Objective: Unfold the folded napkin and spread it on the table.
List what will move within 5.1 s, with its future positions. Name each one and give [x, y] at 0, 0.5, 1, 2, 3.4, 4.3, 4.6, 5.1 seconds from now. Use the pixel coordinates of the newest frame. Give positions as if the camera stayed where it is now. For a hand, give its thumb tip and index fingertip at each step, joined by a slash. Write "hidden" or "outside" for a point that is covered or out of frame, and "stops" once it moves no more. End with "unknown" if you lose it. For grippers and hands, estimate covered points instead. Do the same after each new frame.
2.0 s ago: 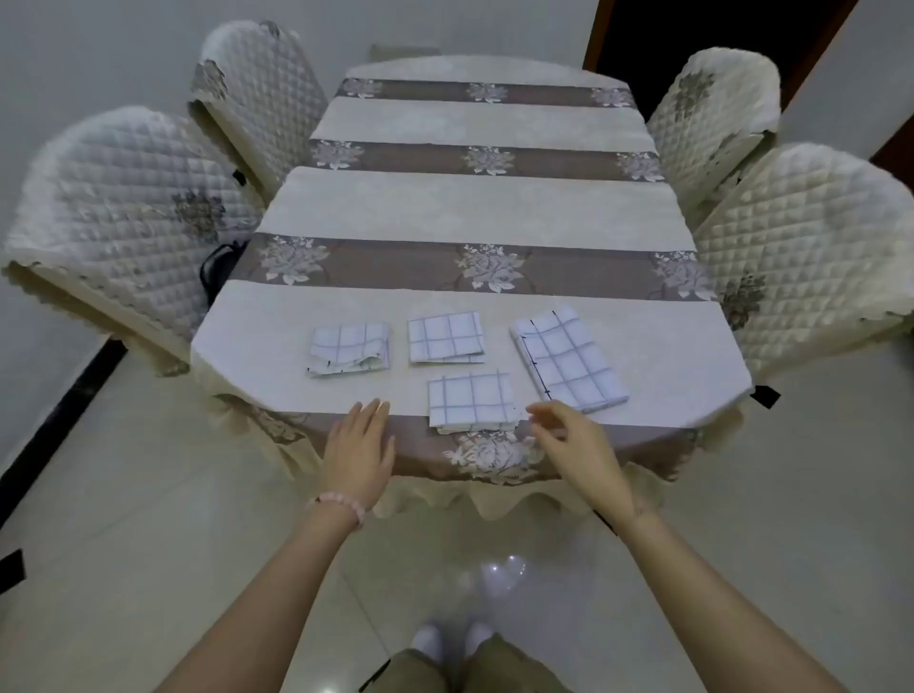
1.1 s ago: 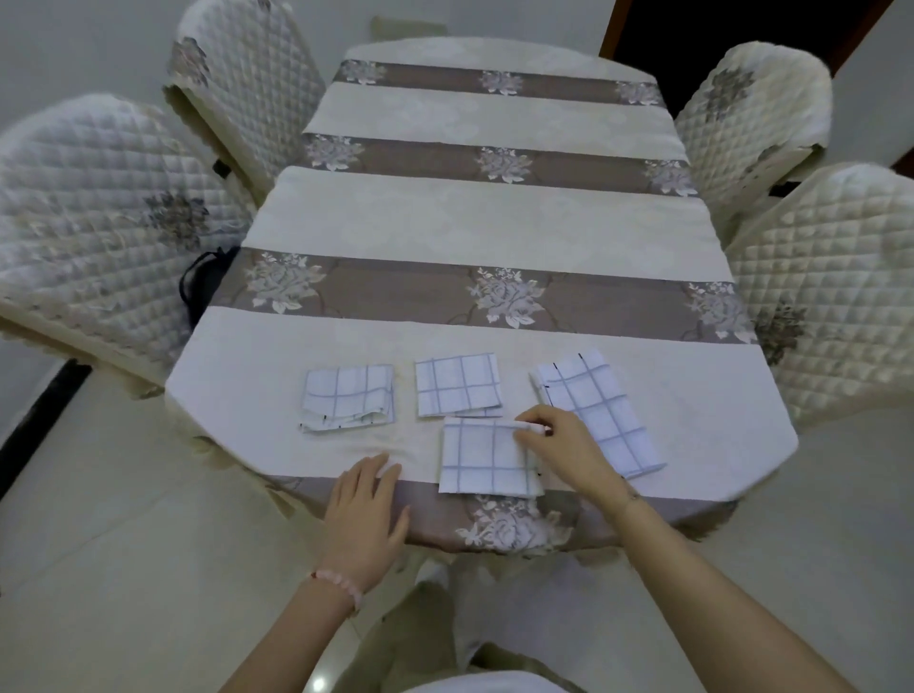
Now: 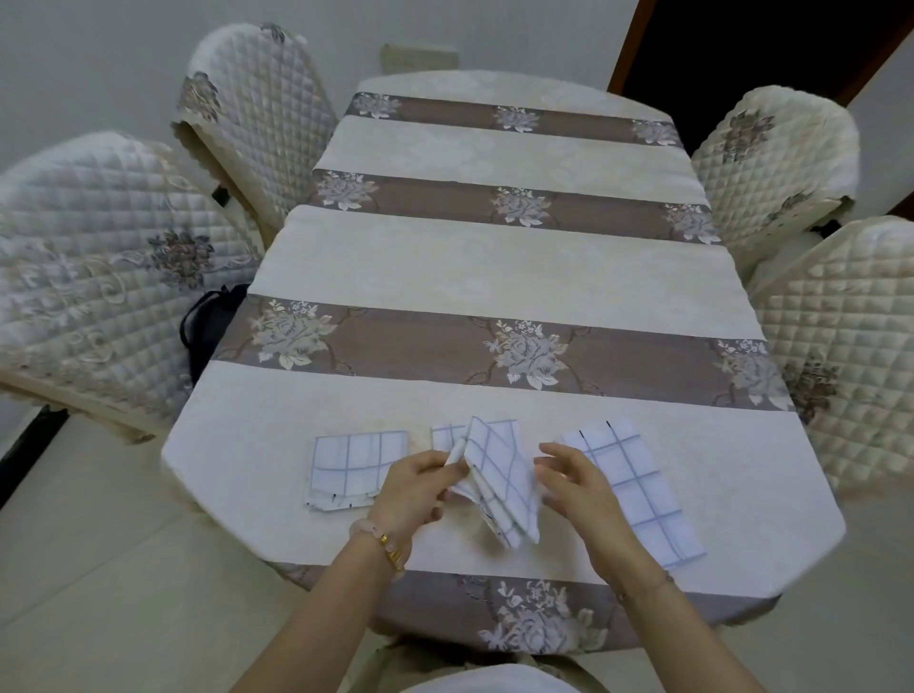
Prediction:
white grid-patterned napkin: [497, 479] [496, 452] [476, 464] [511, 510] [519, 507] [502, 505] [480, 501] [483, 499]
left hand: [467, 460]/[471, 466] [452, 435]/[459, 444] [405, 422]/[380, 401] [411, 400]/[415, 416] [499, 442]/[528, 449] [348, 406]/[348, 425] [345, 403]/[342, 414] [482, 447]/[471, 413]
right hand: [536, 464]/[532, 446] [532, 438]/[523, 443] [532, 458]/[543, 472] [607, 431]/[591, 432] [511, 480]/[522, 440] [650, 425]/[643, 428] [613, 447]/[604, 454] [590, 512]/[583, 515]

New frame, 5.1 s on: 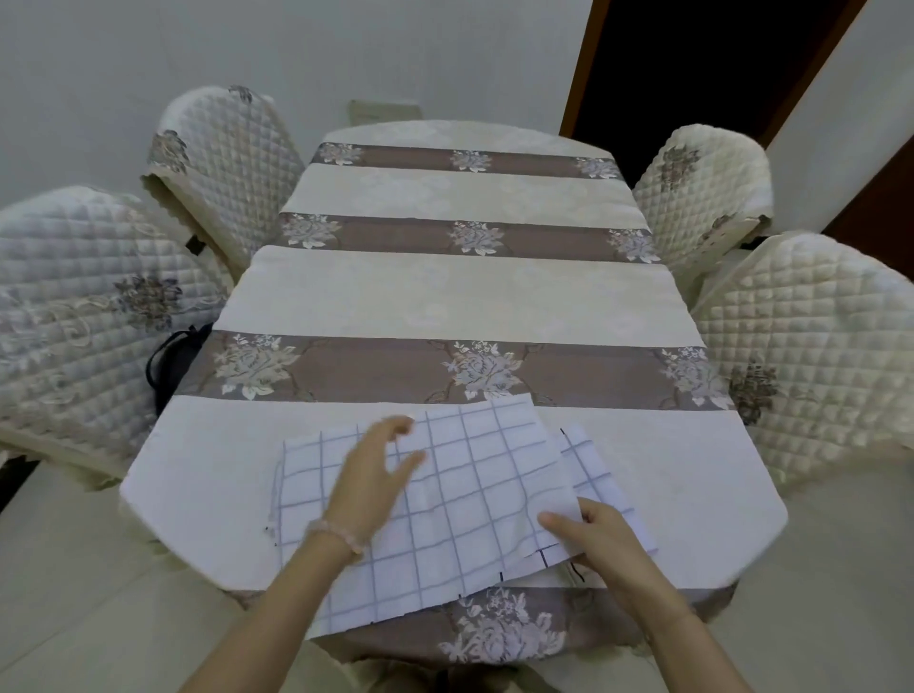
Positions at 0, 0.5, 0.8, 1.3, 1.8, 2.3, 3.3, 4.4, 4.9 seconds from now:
white grid-patterned napkin: [436, 507] [457, 534] [456, 483] [464, 522] [448, 541] [459, 521] outside outside outside
left hand: [431, 456]/[422, 426] [445, 462]/[443, 468] [349, 414]/[348, 420] [301, 408]/[293, 425] [277, 485]/[266, 481] [292, 457]/[279, 477] outside outside outside
right hand: [538, 512]/[533, 516] [557, 492]/[548, 498] [616, 455]/[600, 449] [624, 394]/[618, 410] [610, 498]/[606, 492] [665, 494]/[660, 492] outside outside outside

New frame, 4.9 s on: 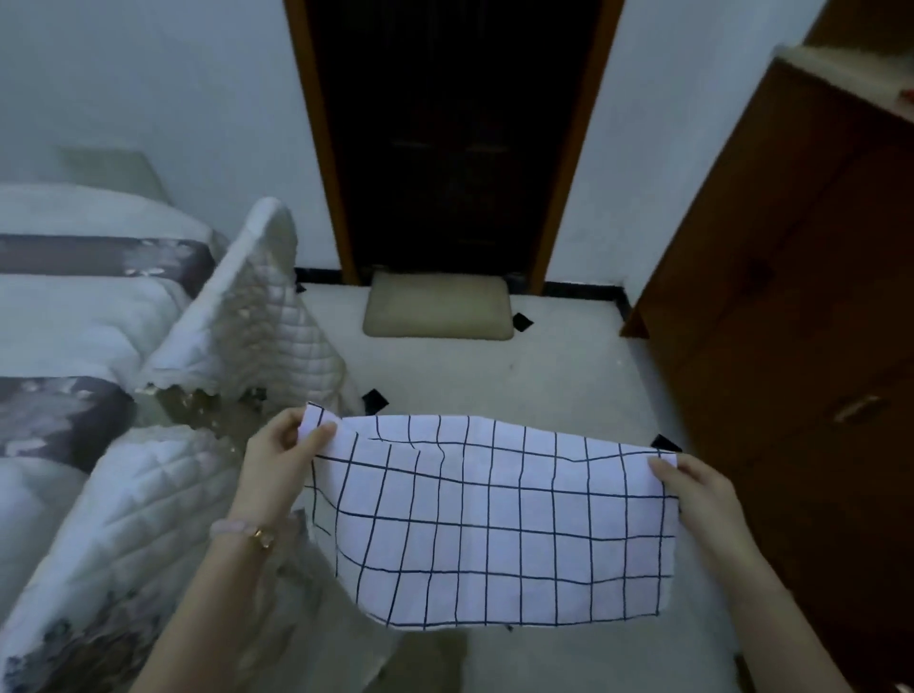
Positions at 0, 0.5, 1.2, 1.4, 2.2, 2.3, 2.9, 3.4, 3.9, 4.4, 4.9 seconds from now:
white grid-patterned napkin: [488, 507] [295, 255] [130, 244] [56, 240] [50, 309] stops
left hand: [334, 423]/[338, 420] [82, 229]/[86, 219] outside outside outside outside outside outside outside outside outside
right hand: [650, 460]/[640, 468] [403, 178]/[399, 186] [150, 166]/[144, 169] [96, 162]/[89, 163] [91, 235]/[100, 238] [90, 236]/[96, 239] [92, 239]/[87, 230] [105, 273]/[90, 275] [130, 279]/[107, 278] [134, 282]/[106, 280] [126, 275]/[105, 279]

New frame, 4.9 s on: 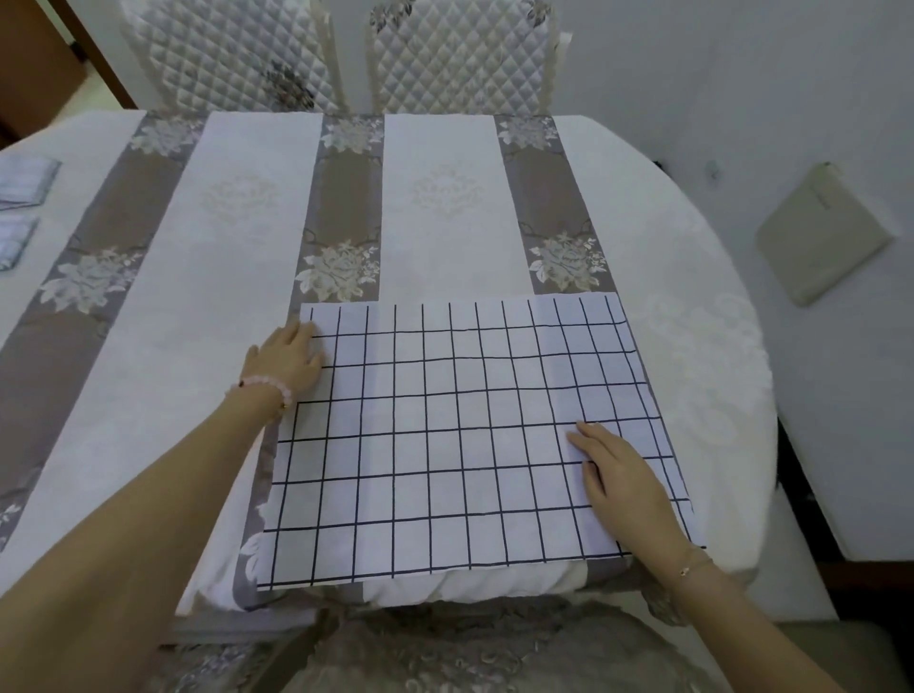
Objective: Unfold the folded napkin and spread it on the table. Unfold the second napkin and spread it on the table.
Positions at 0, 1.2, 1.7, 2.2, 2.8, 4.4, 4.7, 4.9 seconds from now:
left hand: [317, 349]/[314, 335] [268, 644]/[275, 597] unknown
right hand: [586, 466]/[572, 437] [488, 490]/[471, 493] unknown

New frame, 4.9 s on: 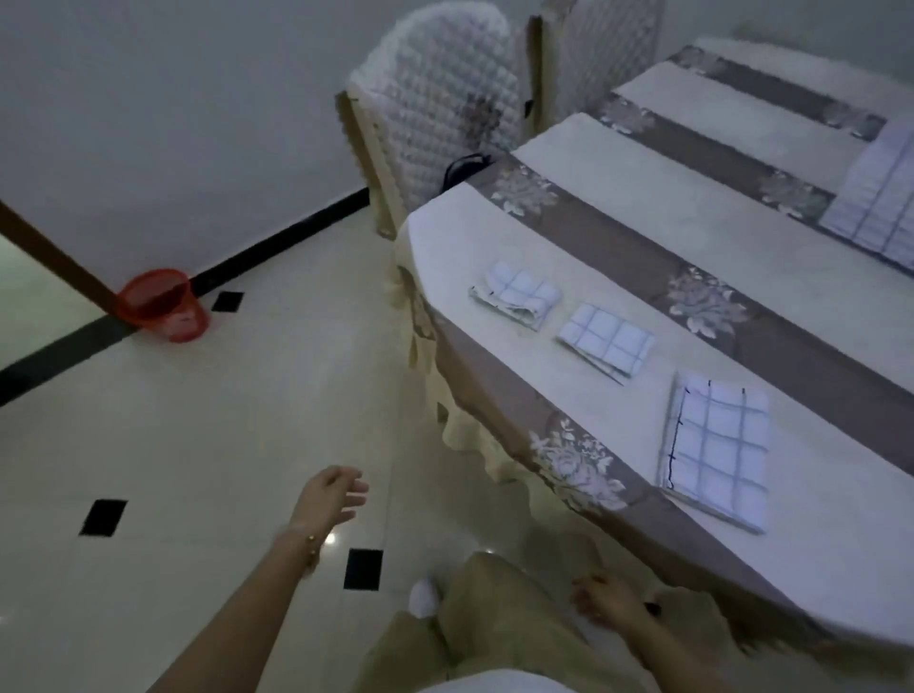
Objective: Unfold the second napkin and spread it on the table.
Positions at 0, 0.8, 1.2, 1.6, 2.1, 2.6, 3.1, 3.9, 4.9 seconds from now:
white grid-patterned napkin: [606, 340] [606, 340] [599, 351] [597, 344] [592, 353] [581, 324] [572, 341] [591, 341] [578, 371]
left hand: [358, 471]/[367, 475] [503, 359]/[509, 347] [504, 344]/[503, 352] [529, 317]/[541, 314] [574, 308]/[578, 318] [586, 289]/[592, 295] [551, 265]/[552, 273] [605, 327]/[606, 329] [562, 259]/[558, 272]
right hand: [579, 585]/[575, 595] [647, 343]/[643, 326] [636, 351]/[641, 342] [629, 342]/[624, 340] [620, 358]/[623, 352] [578, 305]/[590, 294] [633, 332]/[621, 345] [603, 326]/[597, 330] [687, 352]/[681, 349]

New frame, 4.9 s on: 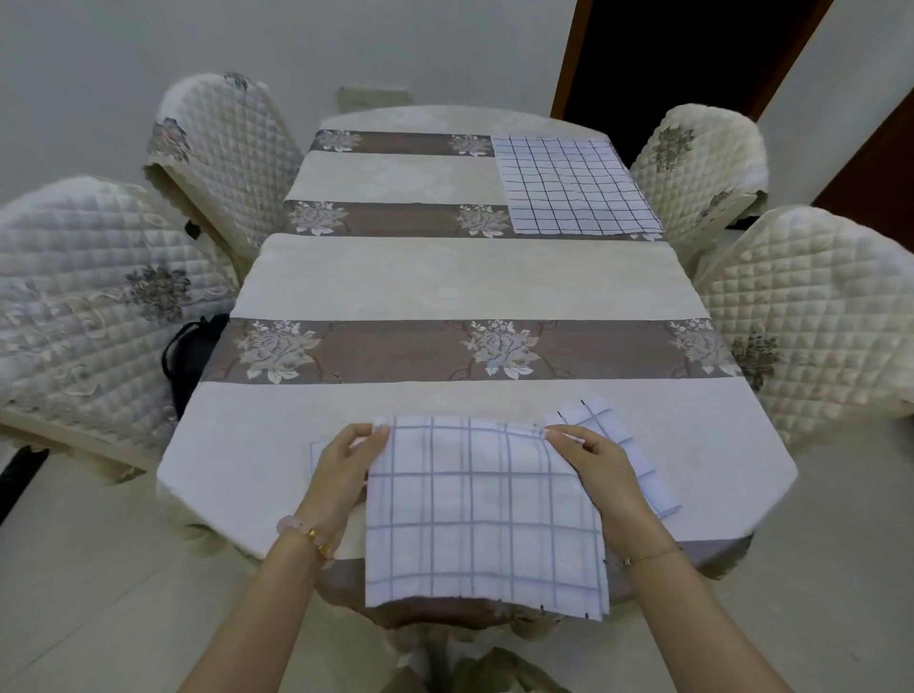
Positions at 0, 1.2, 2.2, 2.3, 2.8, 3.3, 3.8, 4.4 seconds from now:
white grid-patterned napkin: [483, 514] [468, 527] [467, 509] [464, 510] [446, 491] [443, 495] [428, 488] [446, 470]
left hand: [389, 426]/[394, 439] [439, 465]/[449, 475] [382, 458]/[388, 463] [346, 449]/[351, 457] [314, 417]/[319, 419] [316, 434]/[306, 411] [527, 513]/[523, 478] [346, 405]/[340, 401]
right hand: [549, 431]/[540, 427] [443, 496]/[445, 470] [518, 450]/[529, 475] [557, 431]/[556, 460] [569, 427]/[559, 438] [554, 505]/[575, 512] [504, 495]/[498, 498] [584, 435]/[573, 435]

